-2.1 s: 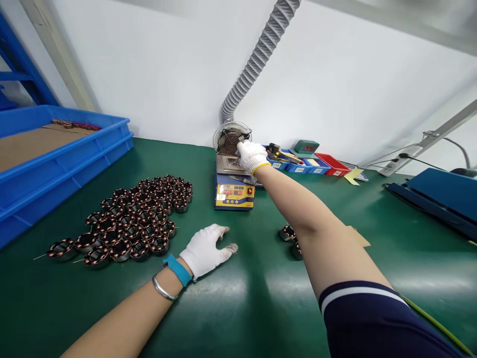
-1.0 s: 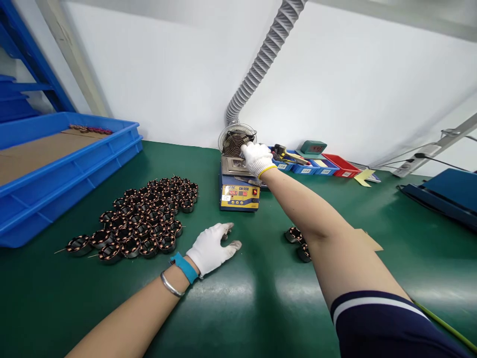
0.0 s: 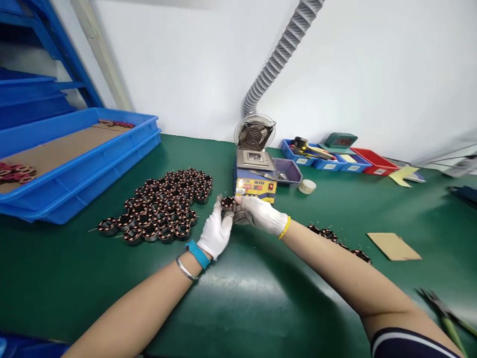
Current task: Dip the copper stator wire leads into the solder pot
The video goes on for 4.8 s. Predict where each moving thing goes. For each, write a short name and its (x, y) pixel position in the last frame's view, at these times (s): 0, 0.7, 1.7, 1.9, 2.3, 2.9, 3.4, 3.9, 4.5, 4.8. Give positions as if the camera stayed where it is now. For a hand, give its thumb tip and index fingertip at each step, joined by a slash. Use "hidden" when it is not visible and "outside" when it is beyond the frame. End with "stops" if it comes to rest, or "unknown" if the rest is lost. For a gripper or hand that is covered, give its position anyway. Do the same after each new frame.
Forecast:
black ring coil with copper windings: (228, 204) (273, 147) (270, 148) (275, 164) (299, 223) (306, 228) stops
black ring coil with copper windings: hidden hidden hidden hidden hidden (227, 221) (232, 218) (237, 213) stops
left hand: (229, 213)/(221, 195) (244, 226)/(235, 203) (243, 227)/(237, 204) (234, 217)/(227, 197) (219, 209)/(207, 196) (232, 224)/(229, 214) (231, 224)/(232, 211) (220, 205)/(217, 213) (217, 202)/(215, 209) (229, 209)/(225, 214)

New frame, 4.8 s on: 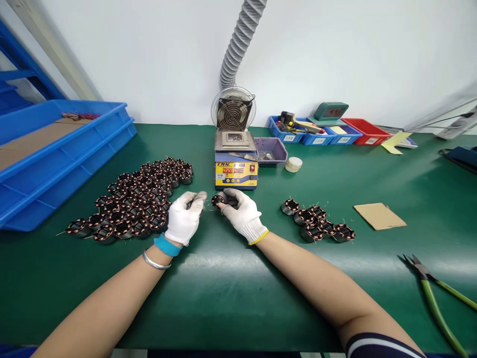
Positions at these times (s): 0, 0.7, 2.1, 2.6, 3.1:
black ring coil with copper windings: (219, 201) (245, 113) (207, 191) (248, 122) (247, 128)
left hand: (205, 196)/(204, 202) (223, 216)/(217, 202) (209, 200)/(200, 181) (222, 209)/(210, 185) (222, 209)/(212, 186)
right hand: (219, 204)/(222, 191) (245, 124)/(246, 112) (202, 185)/(207, 195) (245, 129)/(248, 122) (244, 133)/(247, 126)

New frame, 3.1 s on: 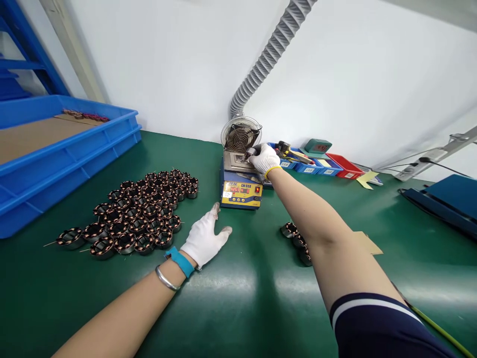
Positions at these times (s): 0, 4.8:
black ring coil with copper windings: (253, 152) (279, 229)
right hand: (250, 156)/(253, 150) (222, 278)/(226, 252)

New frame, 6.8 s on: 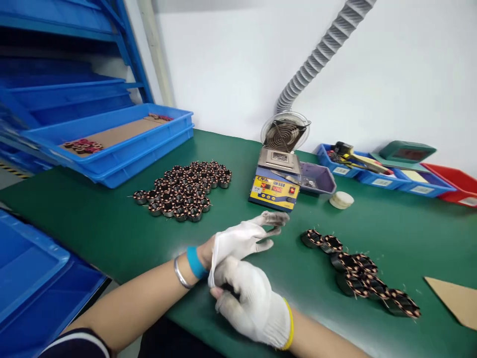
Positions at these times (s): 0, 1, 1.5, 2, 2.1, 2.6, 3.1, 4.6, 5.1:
black ring coil with copper windings: (203, 204) (253, 235) (256, 230) (259, 225) (259, 225) (257, 221) (257, 220) (289, 134) (291, 136)
left hand: (266, 223)/(274, 213) (252, 245)/(249, 235) unknown
right hand: (213, 293)/(214, 296) (252, 234)/(255, 220) unknown

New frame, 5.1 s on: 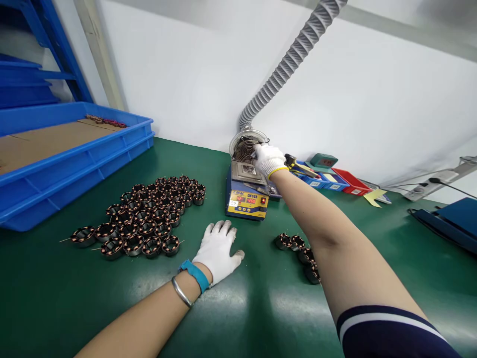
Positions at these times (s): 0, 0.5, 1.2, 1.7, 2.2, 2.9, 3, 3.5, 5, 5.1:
black ring coil with copper windings: (256, 151) (223, 214) (260, 164) (258, 163) (260, 164) (274, 242) (279, 244) (289, 250) stops
black ring coil with copper windings: (171, 245) (171, 245) (171, 245) (171, 245) (171, 245) (171, 245) (178, 244) (208, 244) (231, 235) (233, 235)
left hand: (241, 250)/(236, 231) (233, 231)/(220, 208) (239, 238)/(230, 214) (238, 239)/(230, 215) (238, 239)/(231, 216) (237, 242)/(231, 218) (227, 239)/(213, 221) (210, 243)/(209, 238) (229, 229)/(223, 232) (236, 239)/(226, 244)
right hand: (253, 162)/(254, 151) (223, 212)/(228, 197) (256, 165)/(258, 162) (255, 166)/(257, 163) (255, 166)/(258, 164) (274, 240)/(268, 237) (282, 242)/(279, 240) (217, 268)/(218, 242) (233, 241)/(236, 228) (234, 241)/(237, 228)

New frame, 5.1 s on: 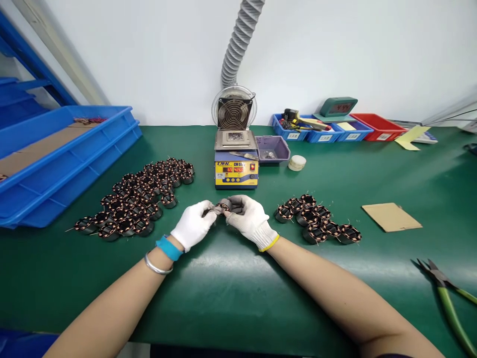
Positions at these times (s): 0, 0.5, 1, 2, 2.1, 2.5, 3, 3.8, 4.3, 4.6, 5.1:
black ring coil with copper windings: (222, 207) (225, 205) (224, 204) (231, 197) (237, 179) (244, 114) (240, 115) (202, 190) (244, 132) (246, 123) (244, 127)
left hand: (220, 210)/(213, 216) (230, 219)/(228, 206) (214, 209)/(206, 200) (208, 199)/(208, 200) (220, 207)/(217, 199) (223, 215)/(222, 203) (223, 215)/(223, 203) (208, 198)/(201, 182) (219, 205)/(213, 184) (220, 207)/(217, 187) (221, 208)/(218, 188)
right hand: (223, 212)/(226, 200) (227, 203)/(226, 199) (226, 205)/(227, 199) (230, 199)/(234, 191) (237, 180)/(240, 170) (242, 124)/(244, 114) (241, 128)/(241, 117) (198, 188)/(204, 188) (242, 134)/(246, 128) (244, 127)/(249, 122) (243, 131)/(248, 126)

